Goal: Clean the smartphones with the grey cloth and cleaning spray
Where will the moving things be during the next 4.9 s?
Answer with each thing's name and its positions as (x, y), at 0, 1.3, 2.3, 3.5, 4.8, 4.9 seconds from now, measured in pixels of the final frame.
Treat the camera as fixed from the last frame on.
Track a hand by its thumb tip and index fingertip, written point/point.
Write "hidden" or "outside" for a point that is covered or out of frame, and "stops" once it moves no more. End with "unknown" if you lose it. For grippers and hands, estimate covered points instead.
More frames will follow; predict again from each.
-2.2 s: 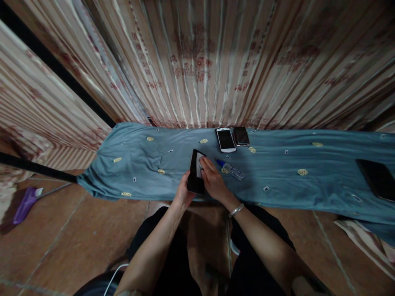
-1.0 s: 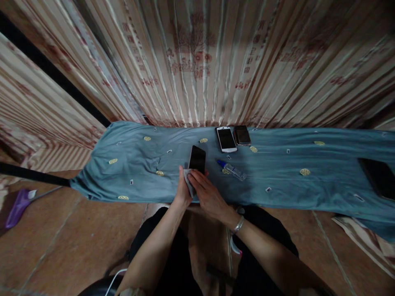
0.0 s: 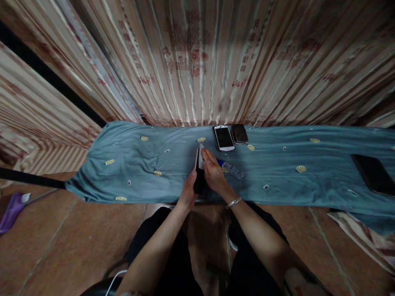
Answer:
lavender-backed smartphone: (199, 171) (191, 167) (191, 168) (194, 166) (201, 174) (199, 171)
grey cleaning cloth: (200, 156) (194, 173) (184, 181) (200, 166) (196, 166) (192, 170)
left hand: (197, 171)/(201, 164) (183, 167)/(191, 163) (180, 167)/(198, 165) (187, 166)/(196, 163) (189, 168)/(203, 163) (186, 168)/(200, 163)
right hand: (204, 163)/(200, 149) (201, 182)/(190, 169) (192, 193)/(181, 180) (205, 173)/(198, 161) (202, 173)/(194, 160) (199, 177)/(191, 164)

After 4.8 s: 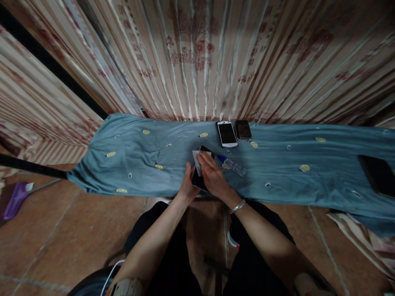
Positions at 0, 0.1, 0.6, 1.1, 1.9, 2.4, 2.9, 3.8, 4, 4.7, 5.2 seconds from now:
lavender-backed smartphone: (202, 169) (200, 166) (193, 163) (184, 158) (189, 159) (197, 163) (198, 165) (209, 174) (210, 177) (203, 174) (204, 175)
grey cleaning cloth: (197, 161) (194, 164) (186, 173) (187, 171) (202, 163) (214, 162) (209, 164) (216, 156) (214, 155) (207, 158) (207, 161)
left hand: (190, 162)/(204, 158) (187, 162)/(201, 158) (176, 159)/(199, 159) (171, 156)/(188, 155) (183, 157)/(190, 156) (191, 160)/(195, 164) (203, 174)/(195, 157) (217, 189)/(208, 166) (215, 188)/(213, 170) (198, 166)/(211, 164) (203, 166)/(212, 169)
right hand: (203, 168)/(196, 154) (200, 172)/(192, 158) (191, 181)/(179, 169) (197, 177)/(184, 167) (203, 163)/(200, 157) (208, 161)/(210, 160) (207, 160)/(209, 159) (217, 153)/(213, 149) (215, 153)/(211, 152) (210, 159)/(204, 146) (213, 163)/(202, 155)

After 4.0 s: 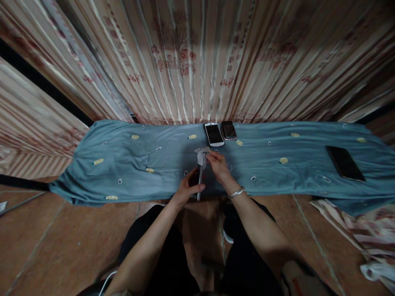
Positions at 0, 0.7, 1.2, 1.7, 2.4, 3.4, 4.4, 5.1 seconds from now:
lavender-backed smartphone: (200, 176) (193, 174) (195, 175) (199, 175) (197, 172) (195, 174) (186, 167) (199, 176)
grey cleaning cloth: (202, 155) (196, 158) (196, 161) (200, 161) (201, 160) (195, 160) (182, 182) (200, 156)
left hand: (205, 185)/(202, 169) (188, 166)/(201, 164) (193, 166)/(202, 168) (198, 169)/(207, 174) (193, 167)/(201, 168) (190, 167)/(200, 163) (178, 164)/(195, 164) (197, 170)/(204, 174)
right hand: (203, 153)/(200, 153) (199, 159)/(193, 147) (202, 163)/(191, 156) (207, 160)/(197, 153) (204, 160)/(197, 151) (198, 167)/(191, 156) (190, 191)/(176, 182) (204, 160)/(195, 151)

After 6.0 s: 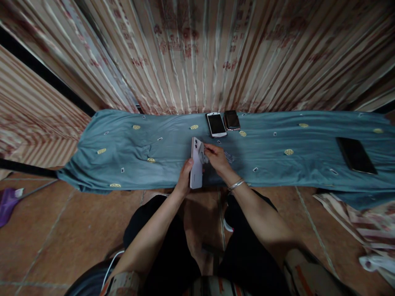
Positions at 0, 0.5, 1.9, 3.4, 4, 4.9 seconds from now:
lavender-backed smartphone: (197, 164) (193, 161) (187, 168) (195, 169) (190, 170) (192, 171)
grey cleaning cloth: (203, 154) (198, 159) (204, 189) (197, 163) (195, 166) (197, 157)
left hand: (194, 158)/(198, 162) (188, 155)/(194, 158) (189, 167)/(181, 151) (188, 162)/(196, 161) (183, 161)/(192, 161) (187, 162)/(194, 164)
right hand: (202, 149)/(197, 146) (196, 156)/(193, 155) (195, 182)/(195, 186) (204, 168)/(194, 155) (199, 173)/(190, 161) (201, 161)/(196, 147)

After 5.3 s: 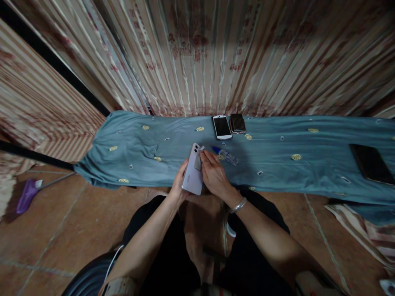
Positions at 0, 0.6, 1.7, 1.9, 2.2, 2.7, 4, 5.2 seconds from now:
grey cleaning cloth: (199, 160) (186, 178) (199, 160) (201, 156) (201, 154) (202, 157) (194, 163) (197, 155)
left hand: (188, 162)/(197, 160) (183, 160)/(193, 158) (191, 159)/(195, 158) (192, 160)/(197, 158) (195, 162)/(200, 161) (189, 160)/(196, 158) (183, 154)/(189, 154) (191, 160)/(191, 153)
right hand: (204, 165)/(199, 152) (193, 180)/(181, 167) (200, 163)/(196, 153) (202, 159)/(197, 149) (204, 156)/(197, 147) (204, 158)/(198, 147) (199, 170)/(189, 161) (201, 166)/(191, 154)

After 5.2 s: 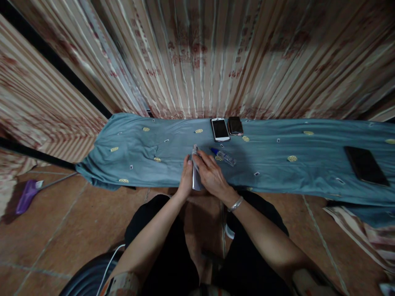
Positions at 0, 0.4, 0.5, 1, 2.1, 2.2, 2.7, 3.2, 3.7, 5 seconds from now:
lavender-backed smartphone: (196, 170) (199, 171) (196, 171) (188, 165) (199, 171) (200, 173) (200, 171) (198, 168) (197, 169) (183, 163)
grey cleaning cloth: (195, 156) (199, 152) (195, 157) (185, 179) (204, 158) (206, 155) (207, 155) (206, 162) (204, 169) (199, 191)
left hand: (190, 160)/(190, 154) (195, 162)/(193, 156) (191, 161)/(191, 155) (179, 156)/(191, 157) (193, 161)/(197, 158) (196, 163)/(199, 159) (195, 162)/(198, 158) (193, 160)/(196, 156) (192, 158)/(199, 160) (182, 156)/(170, 149)
right hand: (199, 166)/(190, 155) (204, 159)/(194, 148) (200, 165)/(190, 156) (193, 187)/(180, 175) (207, 161)/(200, 153) (209, 158)/(201, 150) (209, 156)/(203, 149) (204, 157)/(201, 155) (200, 165)/(197, 163) (194, 186)/(192, 187)

